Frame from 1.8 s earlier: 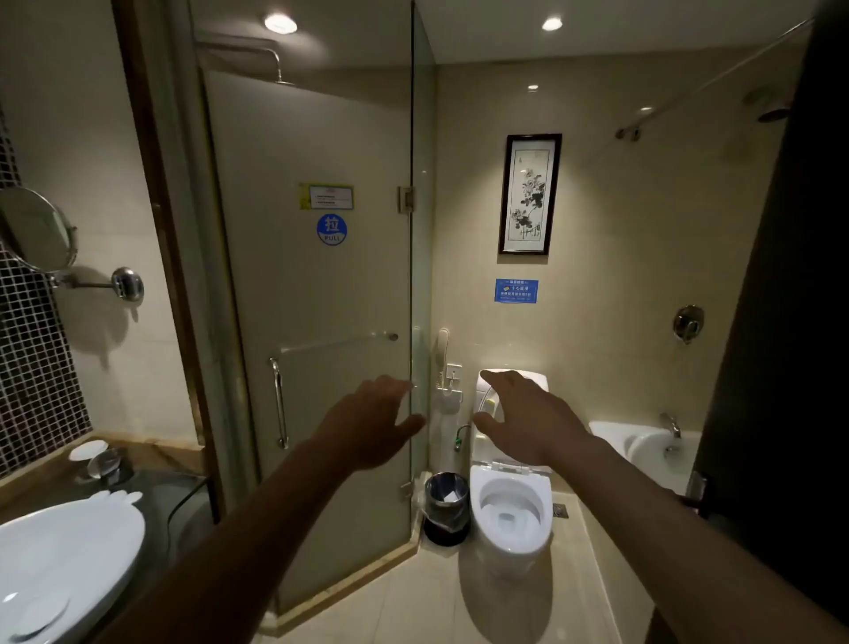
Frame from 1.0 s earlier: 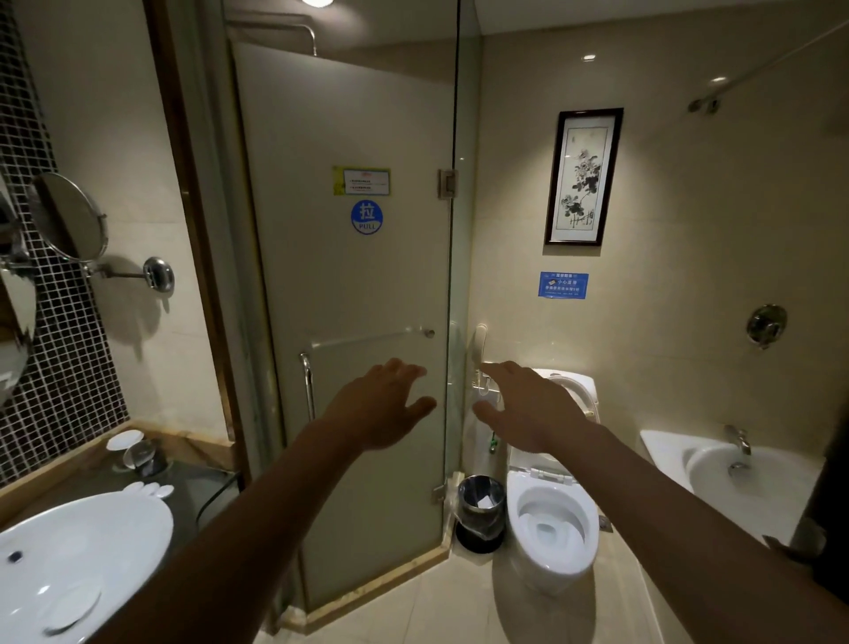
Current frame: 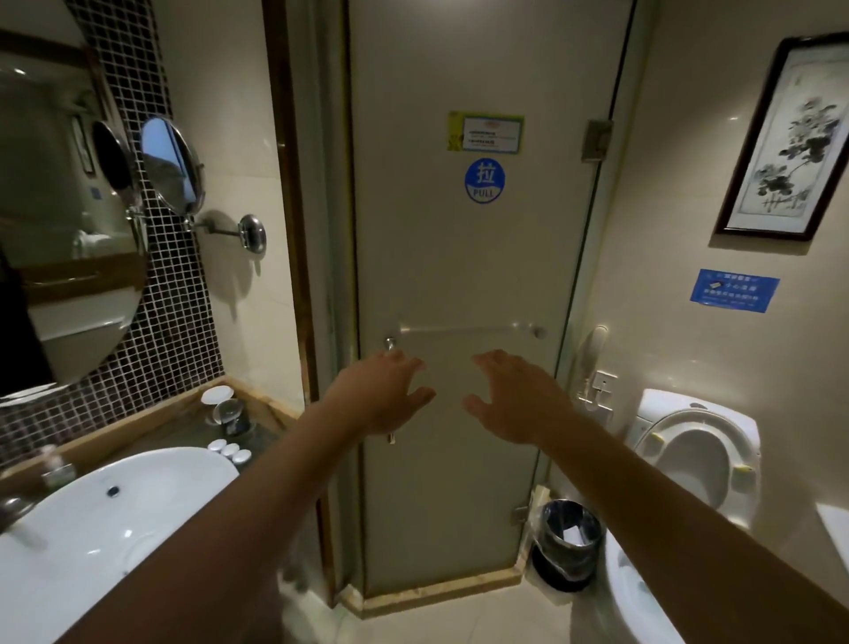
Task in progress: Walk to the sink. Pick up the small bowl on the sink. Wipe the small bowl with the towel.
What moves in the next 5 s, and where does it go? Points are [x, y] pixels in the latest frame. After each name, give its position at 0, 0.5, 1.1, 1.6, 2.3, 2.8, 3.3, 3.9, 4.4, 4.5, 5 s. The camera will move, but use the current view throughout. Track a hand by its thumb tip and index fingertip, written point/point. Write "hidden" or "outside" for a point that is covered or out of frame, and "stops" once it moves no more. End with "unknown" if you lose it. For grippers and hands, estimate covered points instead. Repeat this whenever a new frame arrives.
small white shell-shaped bowl: [148, 557] [148, 557] [148, 557] [148, 557] [148, 557] [148, 557] [147, 561] [102, 510] [85, 513] [75, 520] outside
left hand: [434, 388]/[424, 359] [336, 367]/[324, 352] [207, 365]/[192, 357] [139, 358]/[123, 349] [79, 419]/[65, 418] [91, 506]/[89, 507] [116, 558]/[114, 568] [76, 514]/[72, 517] [66, 510]/[63, 508] [51, 515]/[48, 517] outside
right hand: [462, 393]/[474, 352] [352, 368]/[356, 333] [226, 368]/[218, 349] [162, 361]/[155, 339] [102, 424]/[96, 415] [129, 496]/[120, 502] [140, 538]/[135, 549] [110, 495]/[110, 494] [88, 496]/[81, 503] [82, 502]/[78, 509] outside/[5, 550]

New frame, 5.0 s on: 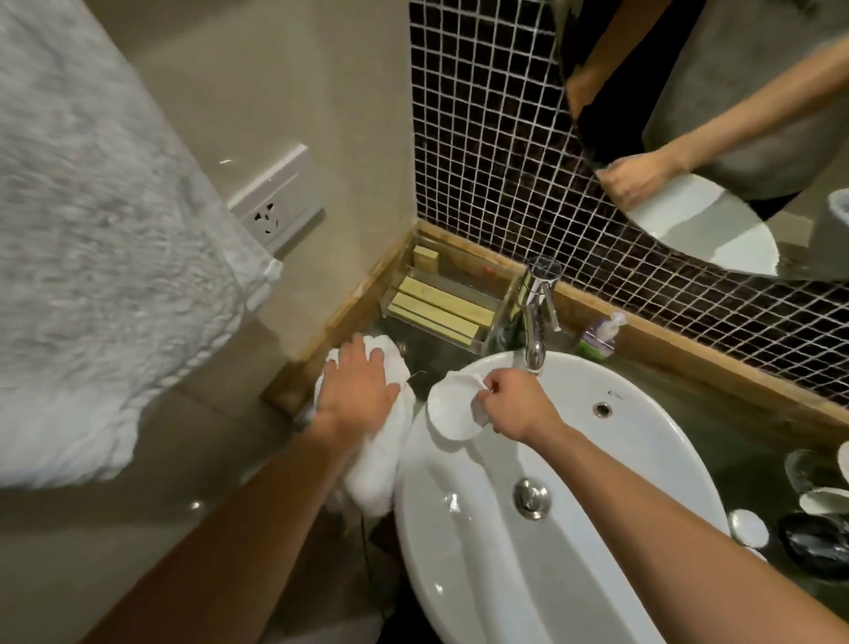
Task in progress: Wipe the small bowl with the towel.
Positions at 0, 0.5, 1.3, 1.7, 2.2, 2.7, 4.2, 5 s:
small white shell-shaped bowl: [456, 406] [457, 399] [475, 390] [484, 387] [482, 400] [496, 402] [491, 412] [499, 394]
crumpled white hand towel: [371, 425] [376, 428] [390, 400] [392, 394] [397, 393] [394, 400] [388, 413] [404, 419]
left hand: [397, 381]/[377, 347] [390, 378]/[388, 341] [459, 402]/[474, 384] [455, 384]/[466, 385] [456, 402]/[467, 399] [473, 402]/[481, 400] [472, 408]/[472, 393] [490, 399]/[490, 386]
right hand: [482, 396]/[481, 403] [483, 388]/[482, 400] [504, 386]/[493, 400] [498, 375]/[495, 393] [498, 387]/[495, 403] [508, 382]/[496, 368] [517, 401]/[506, 386] [509, 395]/[501, 379]

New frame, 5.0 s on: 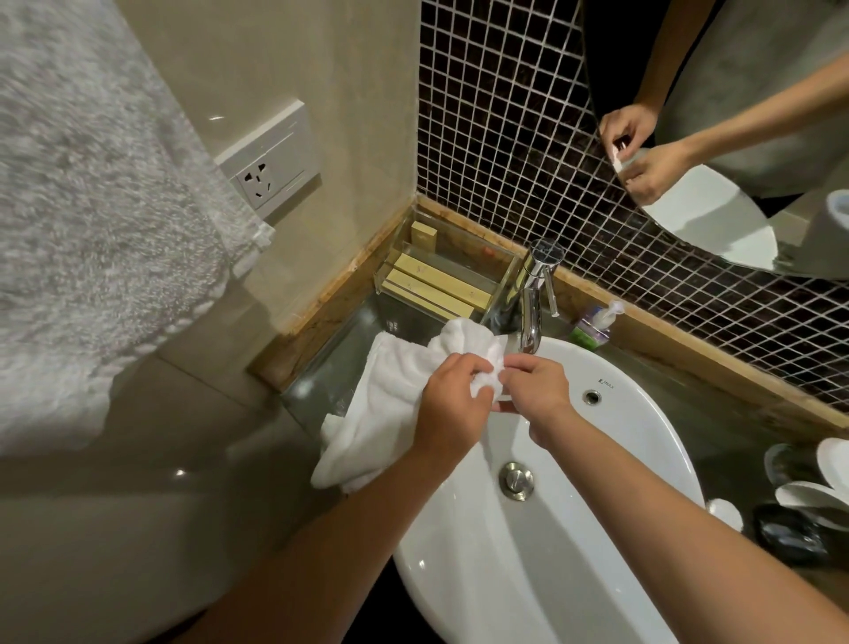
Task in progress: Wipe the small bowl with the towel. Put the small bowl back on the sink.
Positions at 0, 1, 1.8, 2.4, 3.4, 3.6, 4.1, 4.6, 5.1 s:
small white shell-shaped bowl: [492, 377] [420, 340] [446, 365] [501, 375] [691, 425] [722, 432] [702, 433] [693, 432] [693, 427]
crumpled white hand towel: [394, 398] [371, 376] [355, 381] [357, 352] stops
left hand: [483, 382]/[485, 369] [397, 348]/[411, 334] [418, 363]/[421, 339] [511, 329]/[517, 322] [693, 399]/[694, 392] [733, 411]/[716, 400] [718, 427]/[710, 423] [693, 426]/[697, 415] [695, 421]/[699, 412]
right hand: [502, 379]/[495, 363] [433, 337]/[422, 320] [472, 356]/[466, 342] [529, 344]/[515, 338] [757, 445]/[763, 424] [786, 445]/[797, 431] [752, 439]/[752, 426] [749, 433]/[751, 420] [746, 431]/[745, 421]

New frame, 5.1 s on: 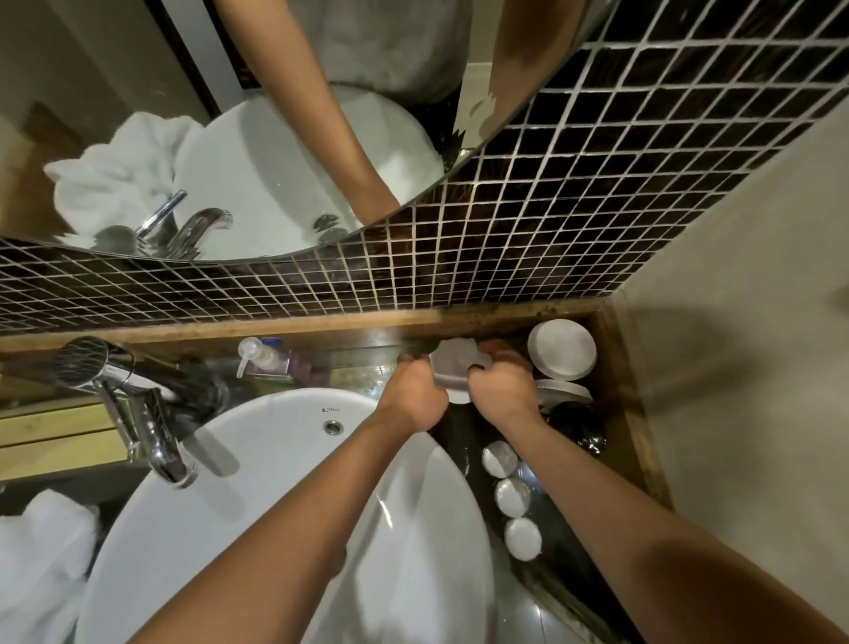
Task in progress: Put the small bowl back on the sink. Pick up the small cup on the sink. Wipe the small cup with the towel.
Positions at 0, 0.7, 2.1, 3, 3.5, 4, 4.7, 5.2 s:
tiny white cup: [499, 459] [499, 459] [484, 432] [397, 394] [400, 379] [459, 374] [462, 379] [456, 382]
left hand: [431, 386]/[436, 369] [447, 392]/[445, 364] [484, 445]/[484, 409] [402, 402]/[400, 372] [399, 389]/[400, 358] [463, 384]/[459, 355] [460, 395]/[460, 368] [469, 468]/[466, 450]
right hand: [474, 366]/[472, 353] [483, 378]/[481, 349] [506, 511]/[502, 469] [461, 407]/[452, 372] [449, 375]/[443, 355] [481, 392]/[472, 364] [477, 406]/[466, 371] [516, 548]/[511, 510]

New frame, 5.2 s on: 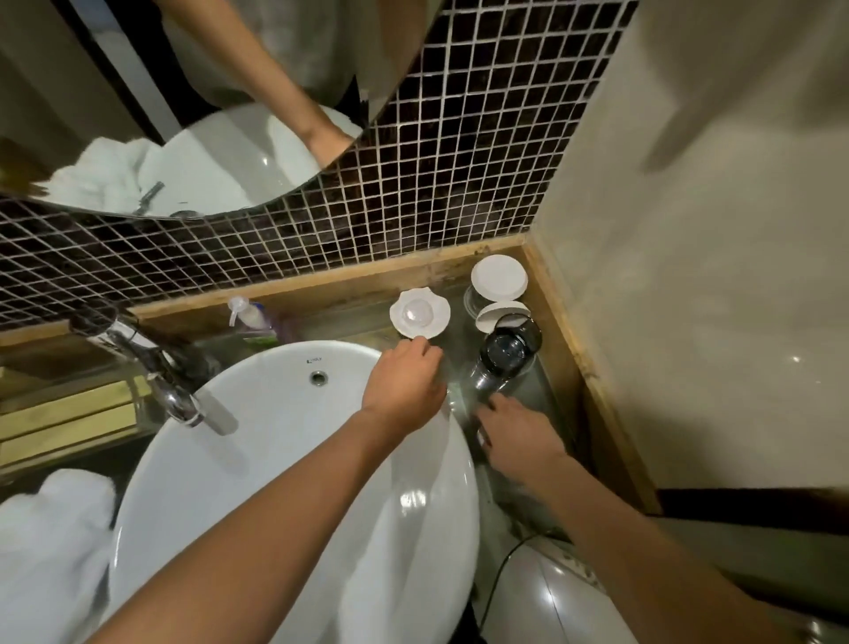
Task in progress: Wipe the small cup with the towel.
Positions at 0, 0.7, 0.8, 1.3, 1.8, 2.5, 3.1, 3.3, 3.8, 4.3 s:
tiny white cup: [483, 436] [452, 390] [442, 368] [409, 306] [407, 309] [415, 303] stops
left hand: [438, 377]/[433, 365] [406, 367]/[404, 348] [400, 356]/[396, 336] [383, 324]/[379, 313] [386, 327]/[383, 313] [424, 306]/[410, 294] [430, 309]/[409, 290] [428, 310]/[414, 293] [419, 317]/[400, 290] [415, 312]/[409, 305]
right hand: [487, 440]/[479, 414] [460, 390]/[453, 374] [447, 377]/[440, 354] [417, 324]/[410, 297] [412, 323]/[406, 299] [431, 306]/[435, 282] stops

